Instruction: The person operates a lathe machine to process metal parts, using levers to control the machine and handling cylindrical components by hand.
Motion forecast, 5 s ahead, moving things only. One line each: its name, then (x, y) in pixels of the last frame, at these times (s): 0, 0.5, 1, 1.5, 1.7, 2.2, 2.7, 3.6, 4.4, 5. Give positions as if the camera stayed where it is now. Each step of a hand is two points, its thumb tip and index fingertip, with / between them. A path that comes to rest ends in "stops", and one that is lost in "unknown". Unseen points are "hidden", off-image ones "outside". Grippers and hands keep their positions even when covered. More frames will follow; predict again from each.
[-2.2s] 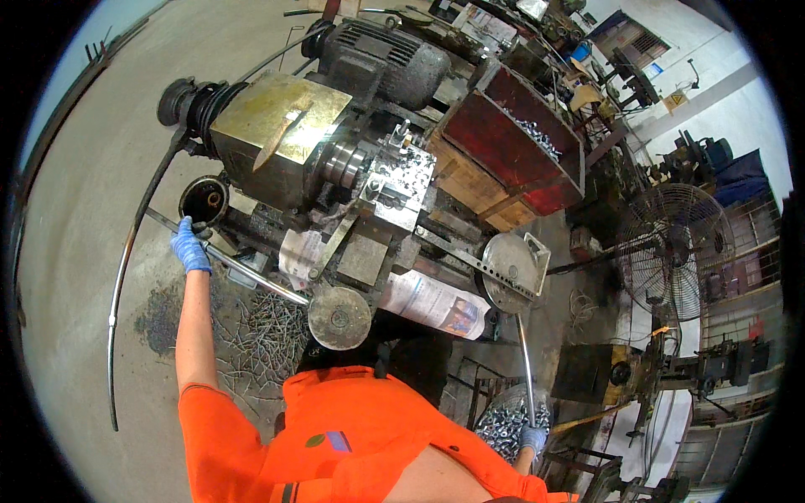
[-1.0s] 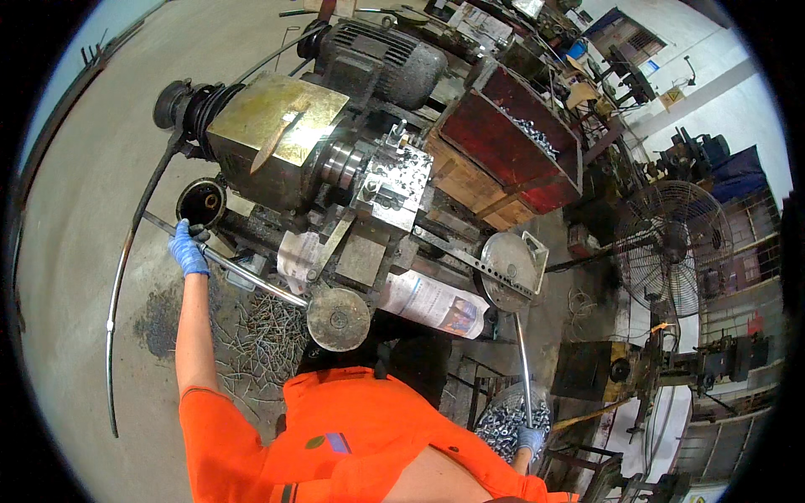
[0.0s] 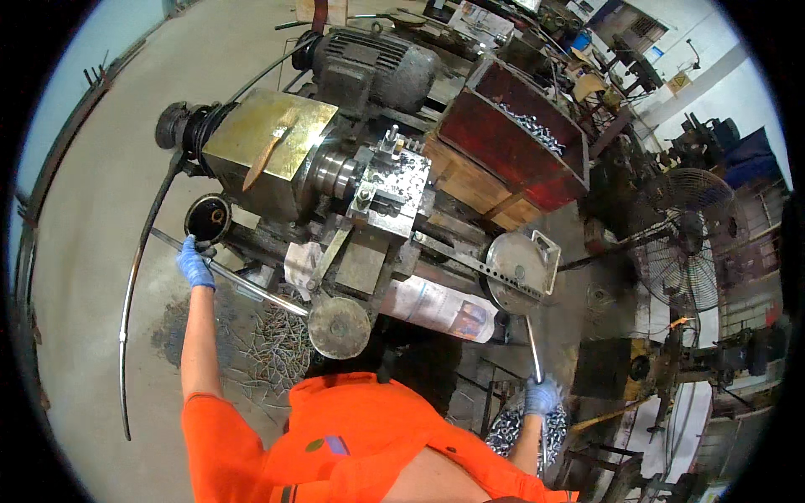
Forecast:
long curved clamping lever: (133, 274) (133, 274) (133, 274) (133, 274) (133, 274) (138, 257) (159, 260) (170, 235) (174, 232) (159, 256)
steel feed lever on a disc: (537, 370) (576, 300) stops
left hand: (191, 234)/(197, 237) (194, 238)/(200, 240) (215, 272)/(214, 272) (255, 284)/(246, 283) (250, 285)/(242, 284) (139, 252)/(140, 248) (167, 295)/(160, 307) (163, 260)/(166, 269) (156, 260)/(153, 276) (167, 265)/(167, 267)
right hand: (532, 380)/(550, 377) (571, 301)/(587, 293) (528, 332)/(546, 328) (520, 345)/(529, 345) (532, 313)/(540, 311) (344, 196)/(362, 188) (319, 189)/(343, 186) (471, 231)/(483, 221) (525, 411)/(534, 418) (545, 377)/(547, 377)

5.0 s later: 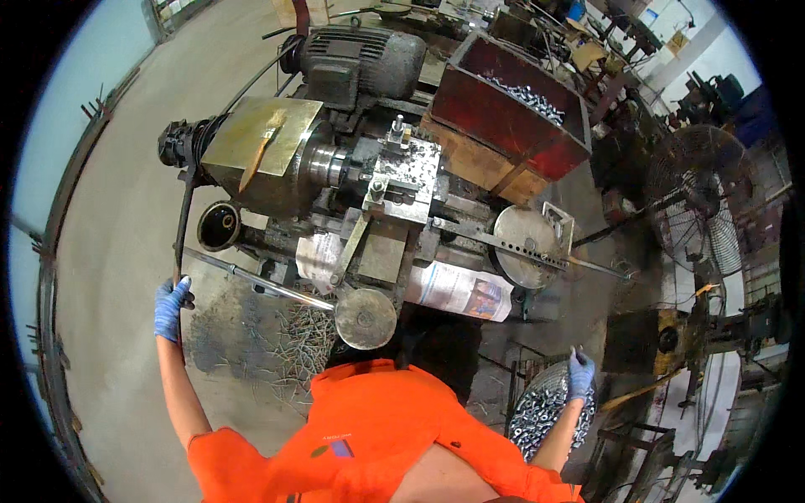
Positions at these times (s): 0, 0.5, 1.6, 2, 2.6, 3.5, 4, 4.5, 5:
wooden-handled brush: (260, 150) (260, 150) (260, 150) (260, 150) (260, 150) (260, 150) (267, 145) (347, 191) (280, 145)
long curved clamping lever: (177, 270) (182, 263) (174, 285) (148, 293) (149, 317) stops
steel feed lever on a disc: (600, 268) (600, 268) (600, 268) (600, 268) (600, 268) (599, 273) (600, 316) (595, 322) (586, 339)
small cylindrical metal part: (577, 352) (359, 168) hidden hidden (359, 168) (359, 168) (359, 168) hidden hidden
left hand: (187, 277)/(187, 278) (192, 277)/(192, 276) (190, 311)/(180, 307) (150, 326)/(143, 319) (166, 285)/(160, 280) (201, 251)/(195, 240) (267, 173)/(258, 154) (342, 210)/(339, 201) (266, 176)/(260, 157)
right hand: (571, 351)/(573, 351) (361, 202)/(369, 184) (319, 144)/(343, 158) (323, 144)/(343, 150) (408, 146)/(418, 148) (591, 279)/(603, 269) (582, 305)/(592, 306) (580, 311)/(589, 315) (574, 323)/(582, 329)

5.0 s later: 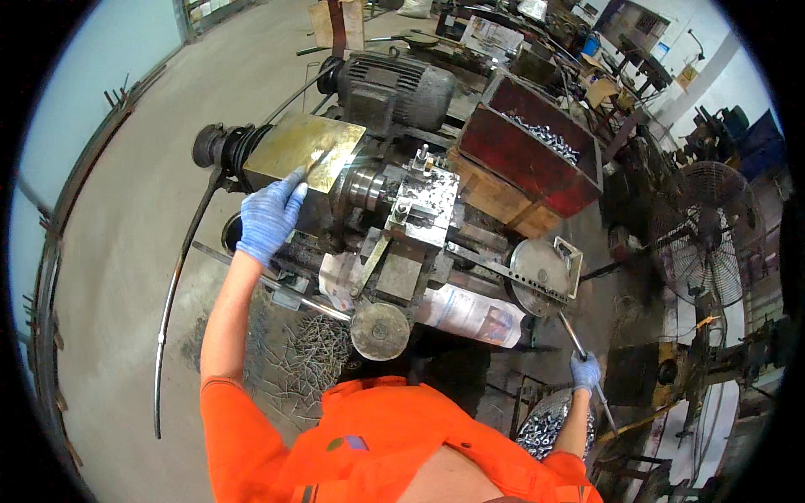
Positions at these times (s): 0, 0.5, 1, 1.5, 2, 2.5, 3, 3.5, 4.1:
steel feed lever on a disc: (589, 368) (582, 366) (576, 370) (577, 372) stops
left hand: (305, 189)/(301, 171) (232, 264)/(235, 272) (241, 250)/(245, 268) stops
right hand: (577, 353)/(584, 359) (593, 409)/(599, 415) (580, 425)/(588, 428) (578, 426)/(586, 429) (577, 428)/(586, 430) (577, 428)/(585, 432) (573, 432)/(591, 429) (573, 431)/(582, 435) (573, 432)/(581, 438)

